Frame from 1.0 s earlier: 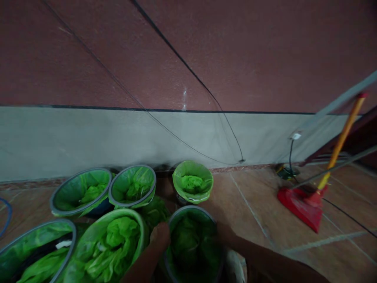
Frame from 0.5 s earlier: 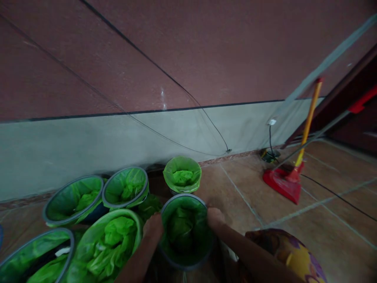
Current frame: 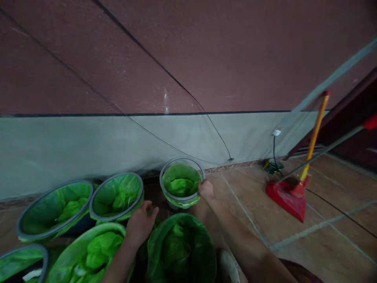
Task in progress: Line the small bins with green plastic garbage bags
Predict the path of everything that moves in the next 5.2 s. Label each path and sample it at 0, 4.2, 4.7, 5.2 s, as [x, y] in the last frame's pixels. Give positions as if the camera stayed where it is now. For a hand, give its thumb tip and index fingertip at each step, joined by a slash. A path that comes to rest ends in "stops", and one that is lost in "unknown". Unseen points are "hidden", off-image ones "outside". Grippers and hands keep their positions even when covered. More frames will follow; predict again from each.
green garbage bag with white drawstring: [181, 248] [193, 264] [188, 250] [190, 250]
left hand: [155, 208]/[152, 204] [159, 219]/[162, 217] [165, 233]/[155, 222] [186, 241]/[185, 246]
right hand: [202, 183]/[203, 186] [217, 246]/[213, 246] unknown

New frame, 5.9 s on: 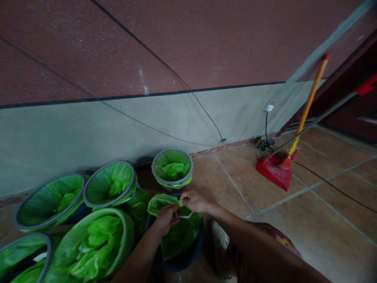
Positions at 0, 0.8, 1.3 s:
right hand: [185, 203]/[178, 205] [181, 203]/[178, 206] [176, 216]/[176, 213]

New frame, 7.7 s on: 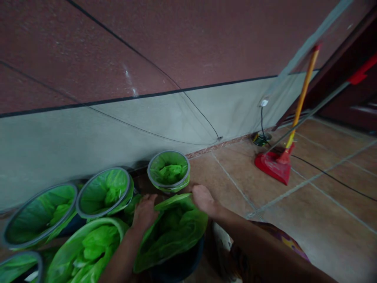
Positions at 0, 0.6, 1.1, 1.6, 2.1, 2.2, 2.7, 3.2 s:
green garbage bag with white drawstring: [173, 230] [176, 229] [177, 228] [177, 227] [180, 227] [179, 228] [181, 230] [181, 223]
left hand: [156, 211]/[157, 197] [171, 198]/[175, 197] [173, 201]/[177, 202] [172, 201]/[179, 200] [173, 202]/[182, 199] [173, 201]/[182, 199] [176, 205]/[183, 200] [169, 209]/[172, 198]
right hand: [191, 195]/[191, 196] [180, 203]/[179, 200] [179, 202]/[179, 198] [181, 196]/[181, 191] [183, 193]/[181, 189] [183, 193]/[181, 189] [182, 198]/[182, 192] [185, 185]/[181, 182]

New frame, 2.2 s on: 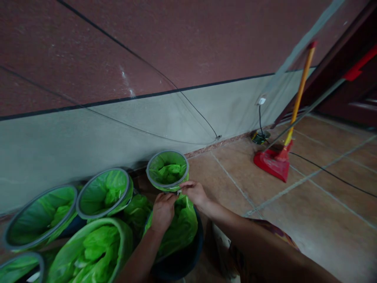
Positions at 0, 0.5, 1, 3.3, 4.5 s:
green garbage bag with white drawstring: [178, 226] [181, 228] [180, 222] [176, 220] [182, 237]
left hand: [172, 201]/[181, 198] [175, 204]/[182, 199] [168, 208]/[171, 197] [154, 244]/[151, 245] [170, 214]/[172, 214]
right hand: [182, 192]/[180, 188] [180, 197]/[180, 191] [183, 184]/[180, 182] [165, 258]/[163, 253] [161, 222]/[152, 222]

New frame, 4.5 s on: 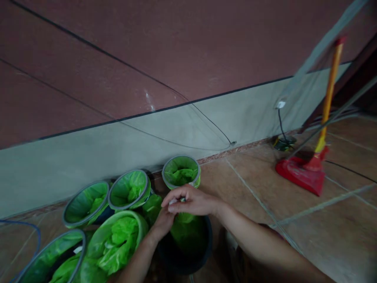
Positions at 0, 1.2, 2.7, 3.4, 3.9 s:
left hand: [179, 209]/[181, 210] [176, 208]/[180, 208] [170, 198]/[170, 205] [177, 202]/[178, 201] [175, 204]/[176, 201]
right hand: [169, 208]/[163, 208] [178, 199]/[172, 201] [192, 197]/[189, 202] [177, 201]/[173, 192] [181, 207]/[177, 190]

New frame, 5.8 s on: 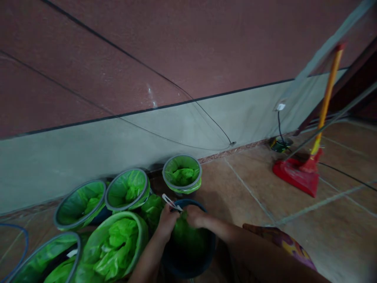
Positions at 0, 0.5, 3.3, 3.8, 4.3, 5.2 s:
green garbage bag with white drawstring: [188, 235] [183, 236] [112, 184] stops
crumpled green garbage bag: [152, 210] [152, 210] hidden hidden [139, 208] [172, 201]
left hand: [181, 216]/[180, 206] [182, 208]/[185, 211] [159, 204]/[165, 201] [159, 208]/[162, 203] [152, 202]/[155, 196] [143, 200]/[146, 196]
right hand: [188, 224]/[182, 222] [176, 211]/[176, 184] unknown

